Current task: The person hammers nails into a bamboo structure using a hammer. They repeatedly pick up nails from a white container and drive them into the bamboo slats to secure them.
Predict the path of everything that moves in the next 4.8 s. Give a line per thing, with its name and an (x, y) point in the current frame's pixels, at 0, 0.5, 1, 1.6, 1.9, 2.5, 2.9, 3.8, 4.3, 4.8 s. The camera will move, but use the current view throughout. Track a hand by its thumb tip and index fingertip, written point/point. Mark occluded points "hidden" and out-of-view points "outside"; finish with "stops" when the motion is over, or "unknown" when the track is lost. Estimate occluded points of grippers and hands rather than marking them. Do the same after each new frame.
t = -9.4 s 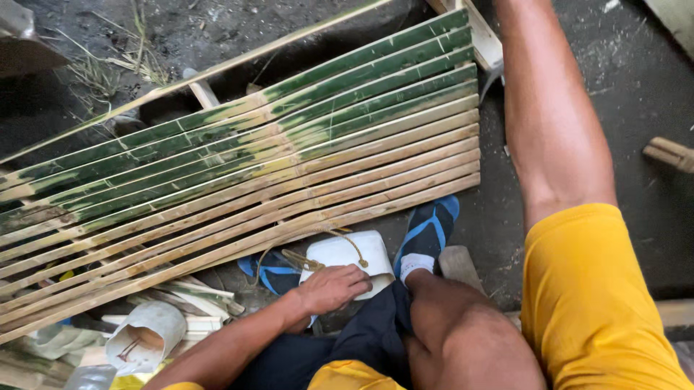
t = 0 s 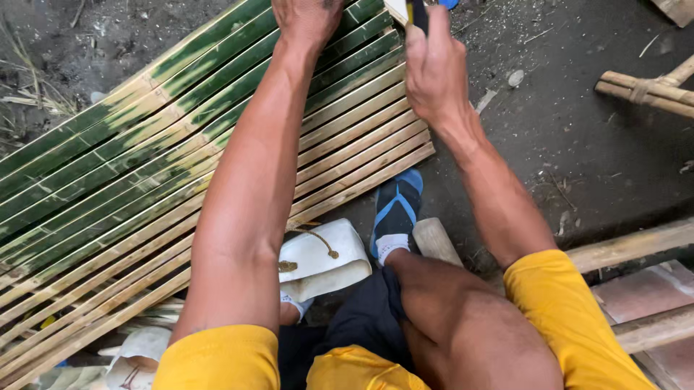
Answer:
claw hammer with black and yellow handle: (416, 15) (419, 64) (382, 175) (404, 144) (422, 37) outside outside (430, 42) (414, 86) (411, 138)
slatted bamboo panel structure: (184, 173) (184, 173) (184, 173) (184, 173) (184, 173) (208, 164) (215, 155) (262, 123) (246, 141) (246, 141)
right hand: (414, 28)/(414, 23) (423, 91)/(427, 88) (406, 195)/(418, 182) (439, 170)/(455, 141) (422, 73)/(439, 51) (407, 13)/(412, 6) outside (408, 63)/(436, 58) (423, 125)/(425, 112) (412, 160)/(411, 151)

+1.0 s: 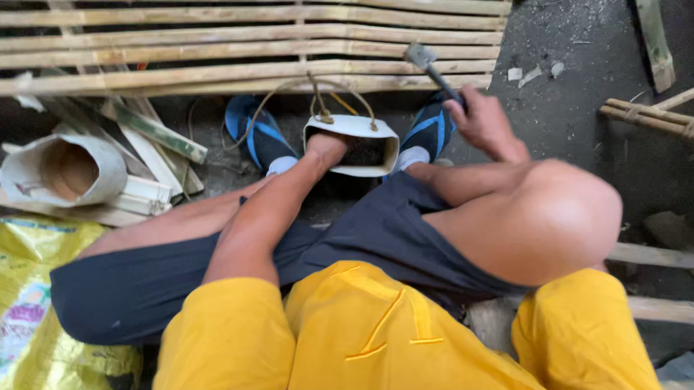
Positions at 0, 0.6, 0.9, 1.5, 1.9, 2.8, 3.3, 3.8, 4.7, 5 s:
claw hammer with black and yellow handle: (438, 78) (490, 38) outside outside outside (507, 19) (497, 25) (484, 51) (504, 42) (513, 20)
slatted bamboo panel structure: (249, 32) (249, 32) (249, 32) outside (277, 3) outside outside stops
left hand: (344, 140)/(348, 133) (350, 141)/(351, 141) (271, 63)/(268, 60) (91, 84)/(97, 77) (138, 92)/(148, 84) (268, 17)/(265, 17) (443, 9)/outside (440, 15)/(444, 2) (409, 18)/(410, 2) (412, 17)/(410, 2)
right hand: (448, 104)/(460, 102) (505, 70)/(526, 55) (497, 30)/(520, 18) outside outside (483, 26)/(504, 34) (489, 55)/(491, 52) (478, 67)/(477, 64) (484, 75)/(478, 73) (494, 62)/(490, 64)

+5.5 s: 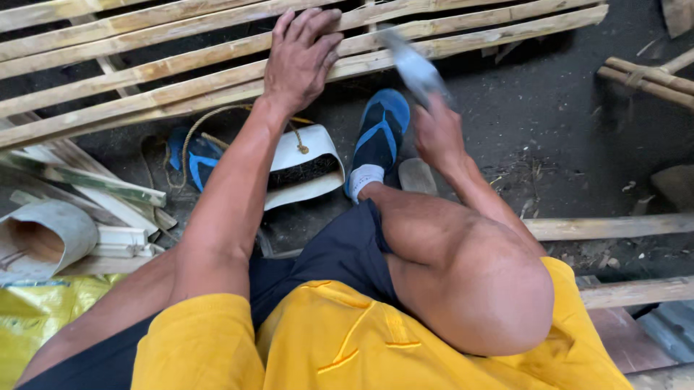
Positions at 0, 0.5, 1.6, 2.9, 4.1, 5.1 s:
claw hammer with black and yellow handle: (421, 78) (416, 63) (253, 119) (263, 83) (267, 55) (243, 98)
left hand: (335, 62)/(338, 41) (335, 174)/(337, 168) (166, 145)/(167, 142) (184, 108)/(171, 107) (92, 178)/(92, 180) (183, 103)/(181, 101)
right hand: (425, 120)/(426, 120) (426, 93)/(432, 96) (274, 136)/(285, 128) (280, 111)/(293, 113) (295, 83)/(277, 70) (255, 127)/(255, 112)

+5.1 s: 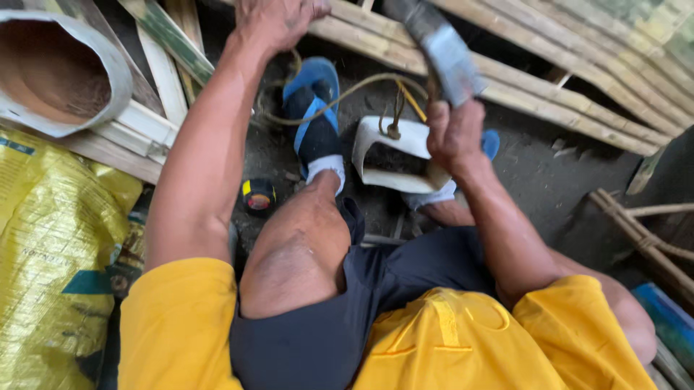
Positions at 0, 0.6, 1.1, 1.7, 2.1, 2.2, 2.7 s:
claw hammer with black and yellow handle: (442, 65) (419, 40) (406, 73) (405, 62) (404, 64) (388, 82) (397, 71)
left hand: (327, 12)/(317, 6) (326, 19)/(310, 9) (328, 18)/(312, 10) (345, 49)/(345, 38) (402, 198)/(407, 201) (404, 192)/(410, 195) (402, 168)/(401, 167)
right hand: (430, 96)/(433, 82) (414, 86)/(420, 79) (414, 91)/(420, 86) (411, 84)/(422, 83) (410, 93)/(414, 87) (401, 94)/(407, 85) (407, 92)/(418, 86)

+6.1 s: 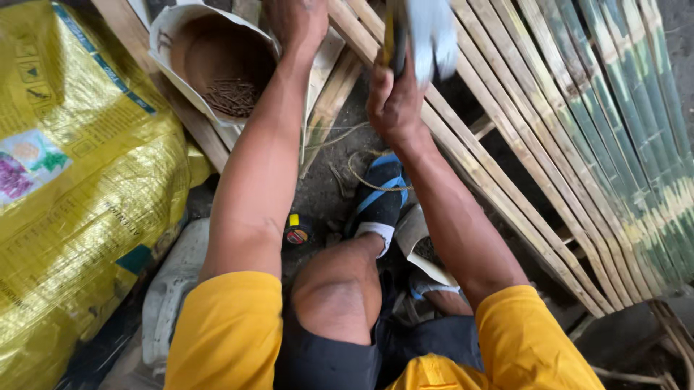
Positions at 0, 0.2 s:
claw hammer with black and yellow handle: (401, 43) (380, 9)
right hand: (377, 48)/(385, 32) (374, 26)/(383, 12)

